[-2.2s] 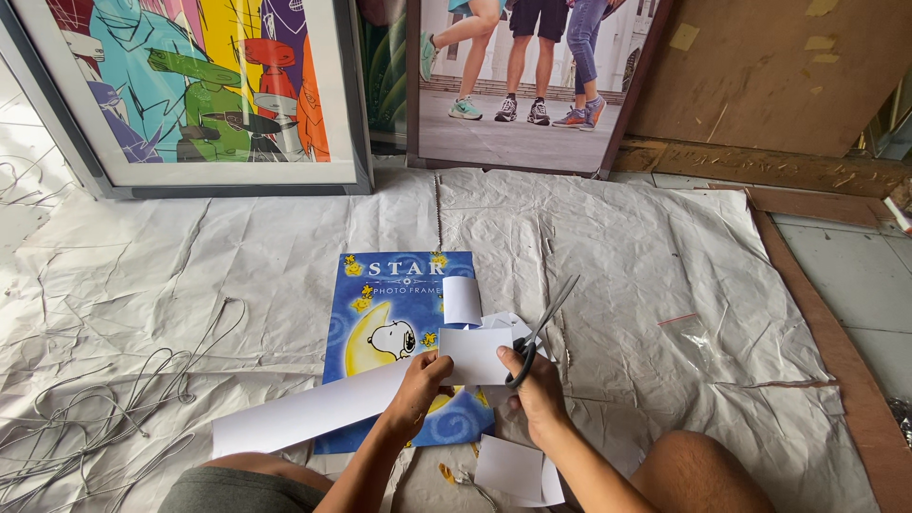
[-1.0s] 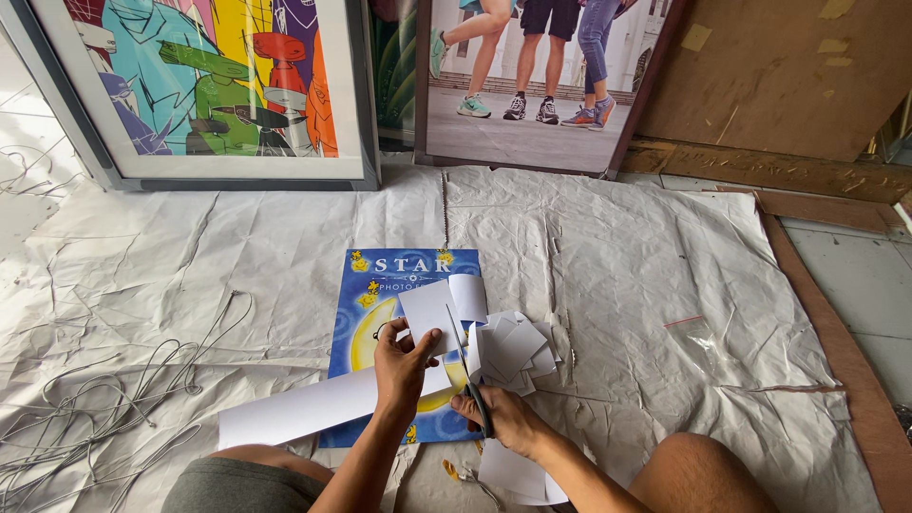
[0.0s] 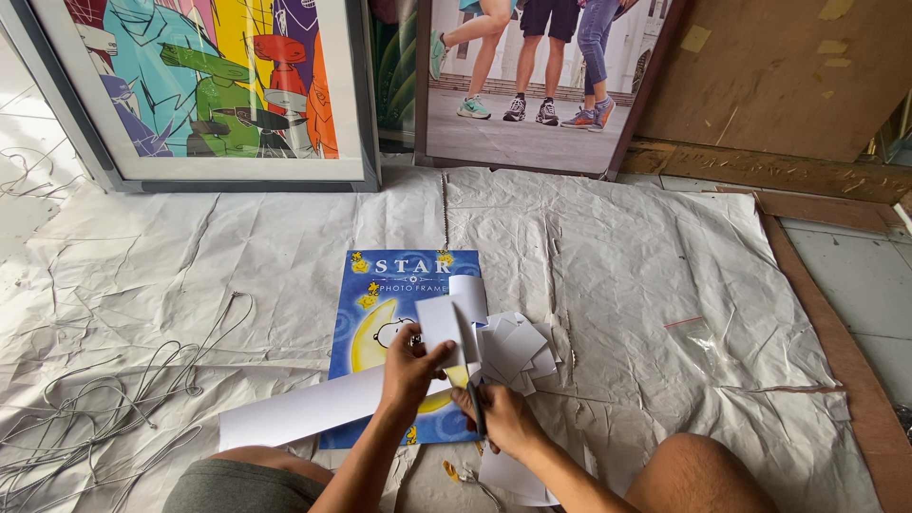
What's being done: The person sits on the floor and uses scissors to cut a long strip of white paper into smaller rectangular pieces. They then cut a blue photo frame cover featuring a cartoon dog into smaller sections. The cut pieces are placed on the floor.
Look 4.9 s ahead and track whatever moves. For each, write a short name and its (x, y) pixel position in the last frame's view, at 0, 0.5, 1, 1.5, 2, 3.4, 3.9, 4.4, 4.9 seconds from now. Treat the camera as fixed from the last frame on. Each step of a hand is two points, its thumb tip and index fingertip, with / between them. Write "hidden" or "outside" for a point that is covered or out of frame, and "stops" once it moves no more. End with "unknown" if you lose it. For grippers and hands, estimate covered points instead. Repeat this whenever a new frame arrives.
black-handled scissors: (469, 380) (486, 367) (543, 344) (534, 341) (521, 346) (564, 322) (562, 323) (517, 345) (534, 333)
short white paper rectangle: (440, 329) (449, 329) (489, 345) hidden hidden hidden hidden hidden hidden
long white paper strip: (328, 405) (328, 405) (332, 402) (398, 375) (467, 336) (487, 344) (481, 344) (426, 301) (458, 315)
left hand: (451, 344)/(435, 334) (454, 342)/(447, 336) (437, 400)/(413, 326) (473, 401)/(461, 327) (451, 339)/(458, 331) (450, 348)/(452, 339) (443, 346)/(442, 338) (403, 332)/(397, 331) (422, 337)/(402, 340)
right hand: (450, 392)/(469, 419) (465, 371)/(473, 400) (517, 346)/(513, 368) (499, 359)/(505, 363) (504, 357)/(508, 350) (532, 333)/(541, 334) (530, 331)/(536, 336) (548, 340)/(507, 397) (570, 325)/(517, 374)

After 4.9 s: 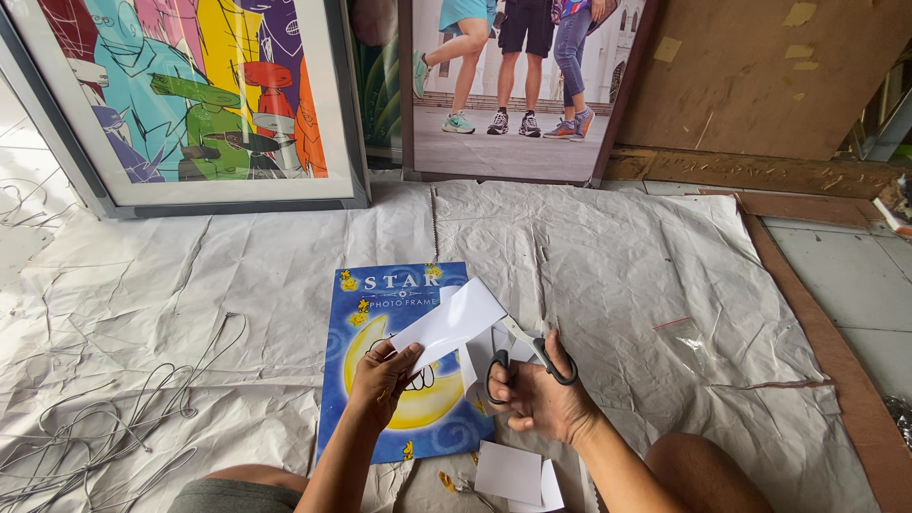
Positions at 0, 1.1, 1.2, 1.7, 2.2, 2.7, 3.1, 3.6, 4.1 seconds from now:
black-handled scissors: (522, 338) (503, 381) (500, 375) (470, 406) (479, 378) (477, 380) (476, 381) (477, 394) (469, 400)
long white paper strip: (447, 323) (415, 316) (420, 317) (427, 316) (439, 328) (436, 330) (430, 333) (433, 382) (408, 430)
small white paper square: hidden hidden hidden hidden hidden hidden hidden (467, 346) (441, 341)
left hand: (414, 347)/(395, 352) (385, 337)/(381, 329) (390, 336)/(387, 328) (397, 336)/(392, 327) (410, 341)/(409, 333) (411, 341)/(411, 332) (411, 341)/(410, 332) (424, 345)/(402, 318) (423, 346)/(422, 349)
right hand: (556, 328)/(508, 379) (489, 390)/(490, 402) (488, 389)/(487, 396) (459, 434)/(483, 435) (467, 396)/(486, 417) (463, 394)/(489, 419) (459, 399)/(487, 421) (468, 418)/(499, 425) (471, 430)/(514, 428)

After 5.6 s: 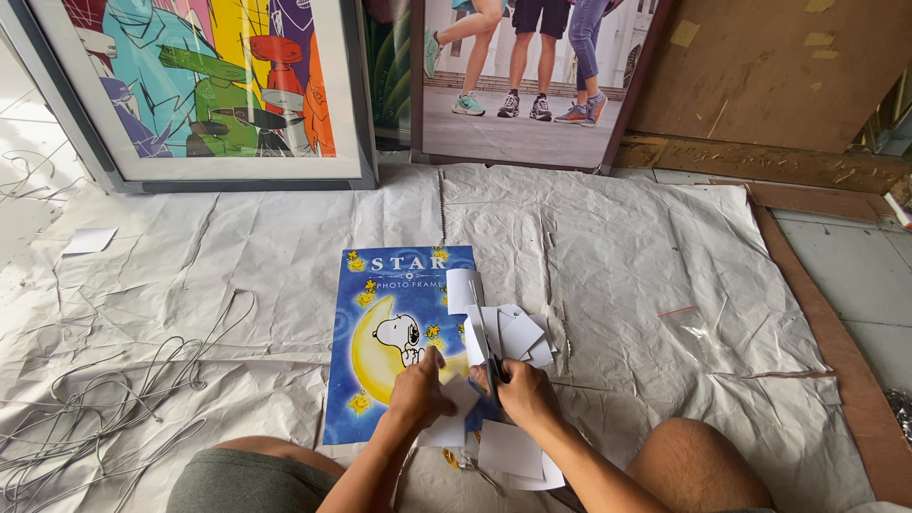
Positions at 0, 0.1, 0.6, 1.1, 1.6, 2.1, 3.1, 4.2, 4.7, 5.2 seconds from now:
black-handled scissors: (490, 358) (495, 352) (529, 333) (527, 331) (538, 331) (536, 330) (474, 369) (478, 363) (479, 365) (474, 387)
long white paper strip: (450, 410) (457, 398) (473, 343) (477, 338) (475, 336) (473, 335) (434, 313) (444, 324) (447, 331) (436, 381)
left hand: (453, 414)/(439, 368) (466, 399)/(451, 388) (466, 360)/(466, 344) (457, 342)/(467, 347) (457, 341)/(465, 348) (455, 338)/(460, 346) (418, 321)/(424, 331) (432, 326)/(440, 337) (427, 334)/(425, 326) (419, 340)/(423, 339)
right hand: (472, 370)/(490, 391) (471, 369)/(492, 385) (492, 348)/(498, 355) (486, 356)/(505, 348) (496, 345)/(514, 344) (493, 347)/(512, 344) (457, 391)/(484, 404) (463, 383)/(469, 393) (465, 387)/(495, 402) (473, 417)/(519, 405)

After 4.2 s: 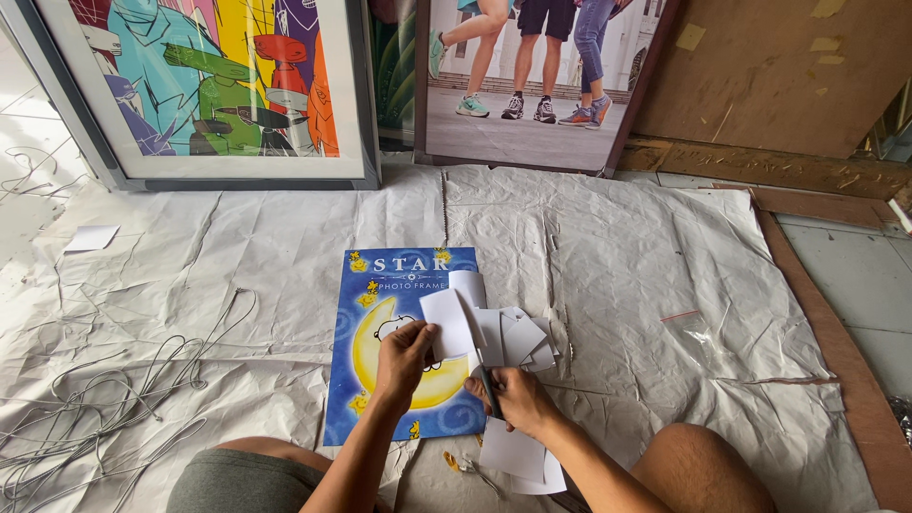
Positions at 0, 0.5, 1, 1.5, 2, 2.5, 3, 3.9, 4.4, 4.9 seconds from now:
black-handled scissors: (480, 363) (482, 365) (477, 387) (478, 388) (485, 359) (482, 358) (556, 340) (435, 421) (537, 320) (539, 322)
long white paper strip: (447, 323) (450, 331) (438, 380) (447, 383) (447, 404) stops
blue cartoon dog photo frame cover: (408, 343) (408, 343) (408, 343) (408, 343) (408, 343) (412, 343) (438, 274) (427, 334) (472, 340) (472, 340)
thin white paper sliver: hidden hidden hidden hidden (401, 326) (172, 336) stops
left hand: (435, 326)/(443, 336) (430, 333)/(428, 326) (421, 339)/(425, 339) (431, 345)/(434, 352) (398, 314)/(404, 311) (380, 348)/(339, 346) (399, 354)/(431, 316) (424, 339)/(421, 331) (445, 341)/(450, 349) (440, 341)/(444, 345)
right hand: (465, 383)/(471, 393) (467, 387)/(497, 402) (475, 417)/(521, 406) (479, 421)/(526, 406) (480, 391)/(520, 395) (465, 369)/(469, 384) (565, 320)/(524, 300) (459, 416)/(459, 401) (508, 343)/(518, 338) (504, 348)/(516, 342)

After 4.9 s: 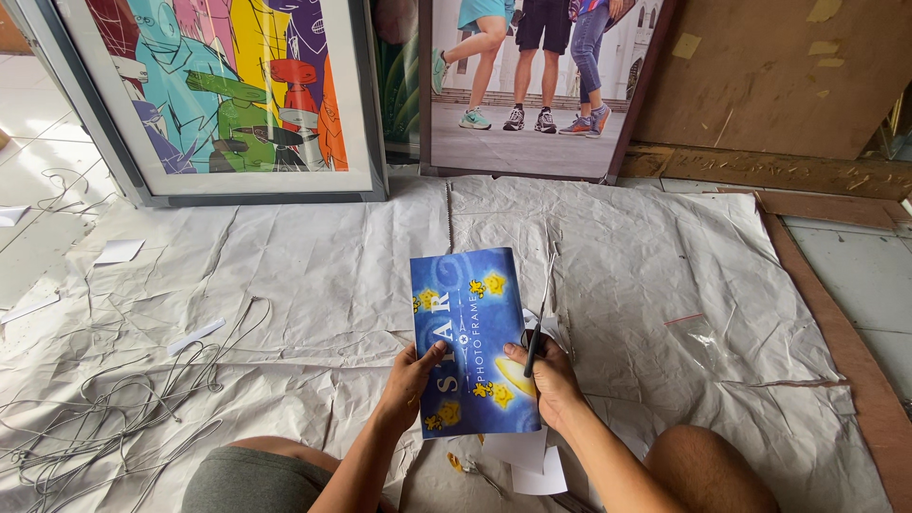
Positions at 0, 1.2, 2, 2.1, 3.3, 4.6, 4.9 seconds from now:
black-handled scissors: (539, 323) (550, 333) (496, 334) (488, 341) (491, 348) (509, 335) (540, 331)
blue cartoon dog photo frame cover: (473, 341) (479, 367) (359, 315) (364, 318) (384, 300) (381, 282) (457, 349)
left hand: (443, 343)/(448, 347) (451, 352)/(453, 360) (354, 333)/(350, 338) (358, 337)/(354, 339) (367, 319)/(369, 321) (372, 315)/(373, 308) (423, 352)/(423, 325)
right hand: (505, 349)/(517, 343) (528, 328)/(534, 326) (524, 339)/(479, 386) (521, 348)/(475, 395) (511, 356)/(514, 384) (530, 339)/(495, 381) (517, 348)/(499, 357)

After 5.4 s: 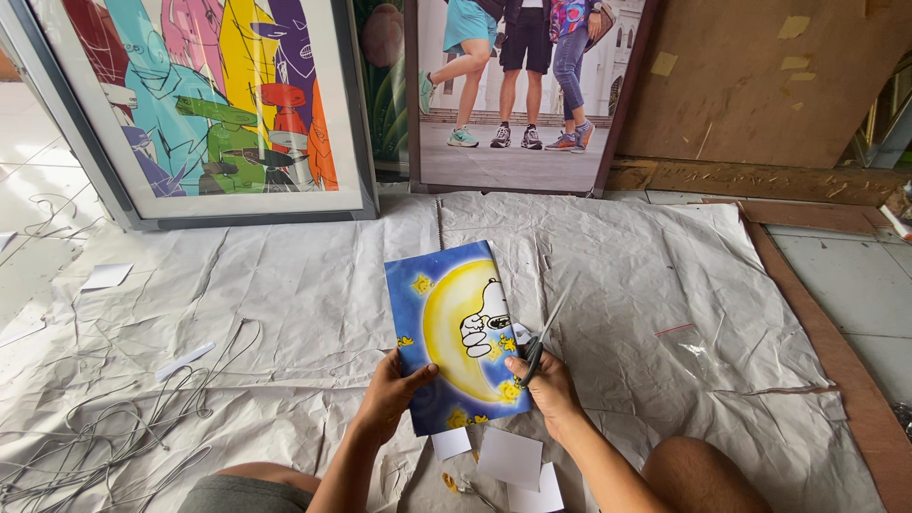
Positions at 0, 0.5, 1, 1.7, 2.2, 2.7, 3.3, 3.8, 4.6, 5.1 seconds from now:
black-handled scissors: (540, 339) (532, 341) (482, 362) (492, 358) (499, 360) (507, 358) (525, 338) (545, 334) (459, 406) (447, 401)
blue cartoon dog photo frame cover: (456, 336) (434, 322) (361, 316) (378, 303) (400, 303) (414, 308) (425, 317) (429, 325) (360, 328) (384, 321)
left hand: (436, 367)/(433, 352) (421, 355)/(410, 338) (375, 348)/(354, 346) (387, 341)/(373, 327) (402, 345)/(390, 326) (411, 350)/(402, 328) (414, 353)/(408, 331) (407, 352)/(404, 344) (387, 349)/(396, 355) (411, 349)/(424, 362)
right hand: (507, 361)/(509, 359) (498, 362)/(494, 359) (518, 364)/(487, 420) (512, 360)/(508, 398) (512, 363)/(508, 397) (518, 356)/(516, 389) (543, 339)/(526, 377) (514, 361)/(522, 356) (449, 420)/(460, 451) (429, 419)/(453, 438)

